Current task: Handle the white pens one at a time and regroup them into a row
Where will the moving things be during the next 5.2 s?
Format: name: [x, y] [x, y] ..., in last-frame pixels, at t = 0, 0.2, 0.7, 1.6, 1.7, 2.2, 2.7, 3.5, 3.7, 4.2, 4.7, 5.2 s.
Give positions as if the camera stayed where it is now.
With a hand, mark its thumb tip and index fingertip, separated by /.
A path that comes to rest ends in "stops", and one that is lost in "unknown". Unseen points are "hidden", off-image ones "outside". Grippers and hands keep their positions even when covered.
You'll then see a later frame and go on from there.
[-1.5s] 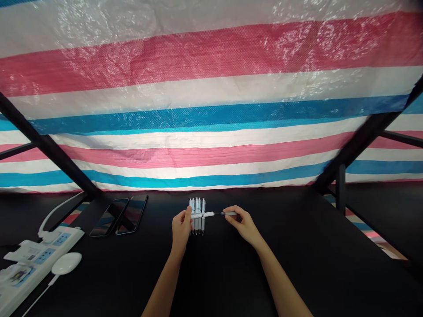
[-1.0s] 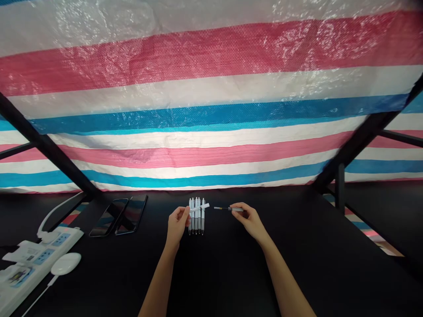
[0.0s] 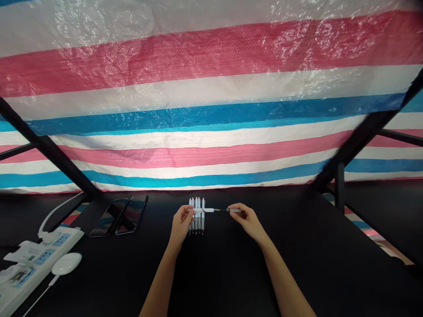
white pen: [204, 210] [207, 212] [214, 213] [215, 214] [215, 215] [215, 215] [215, 214] stops
left hand: [194, 209]/[194, 209] [197, 210]/[197, 210] [201, 211]/[201, 212] [201, 212]/[202, 212] [201, 212]/[201, 211] [202, 213]/[201, 208] [201, 212]/[202, 210] [198, 211]/[196, 209] stops
right hand: [230, 212]/[228, 209] [229, 213]/[226, 211] [225, 215]/[223, 212] [224, 214]/[221, 215] [225, 213]/[221, 216] [226, 212]/[224, 220] [225, 215]/[221, 213] [224, 216]/[223, 211] [227, 211]/[227, 221] [229, 211]/[229, 217] [229, 209]/[230, 220] [227, 212]/[226, 213]

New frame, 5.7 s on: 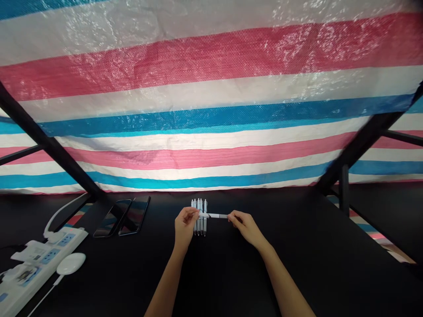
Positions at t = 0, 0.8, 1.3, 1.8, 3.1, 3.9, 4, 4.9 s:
white pen: [215, 216] [204, 221] [200, 218] [203, 223] [233, 219] [234, 226] stops
left hand: [199, 211]/[197, 211] [200, 210]/[187, 198] [198, 210]/[173, 200] [201, 212]/[189, 197] [194, 209]/[190, 204] [195, 210]/[193, 206] stops
right hand: [229, 214]/[231, 225] [217, 217]/[221, 238] [216, 216]/[216, 235] [210, 227]/[206, 242] [232, 214]/[237, 193] [232, 221]/[233, 196] [233, 218]/[235, 194] [233, 218]/[237, 194]

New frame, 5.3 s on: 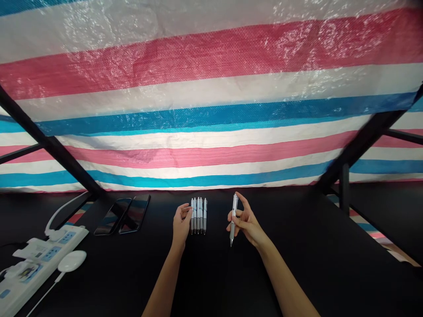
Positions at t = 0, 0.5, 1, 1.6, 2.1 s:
white pen: [233, 219] [233, 221] [229, 213] [210, 213] [211, 215]
left hand: [192, 209]/[189, 205] [193, 210]/[190, 205] [194, 212]/[192, 206] [195, 217]/[195, 207] [197, 218]/[198, 209]
right hand: [232, 216]/[236, 192] [231, 216]/[234, 194] [225, 214]/[226, 210] [207, 225]/[207, 213] [213, 221]/[211, 212]

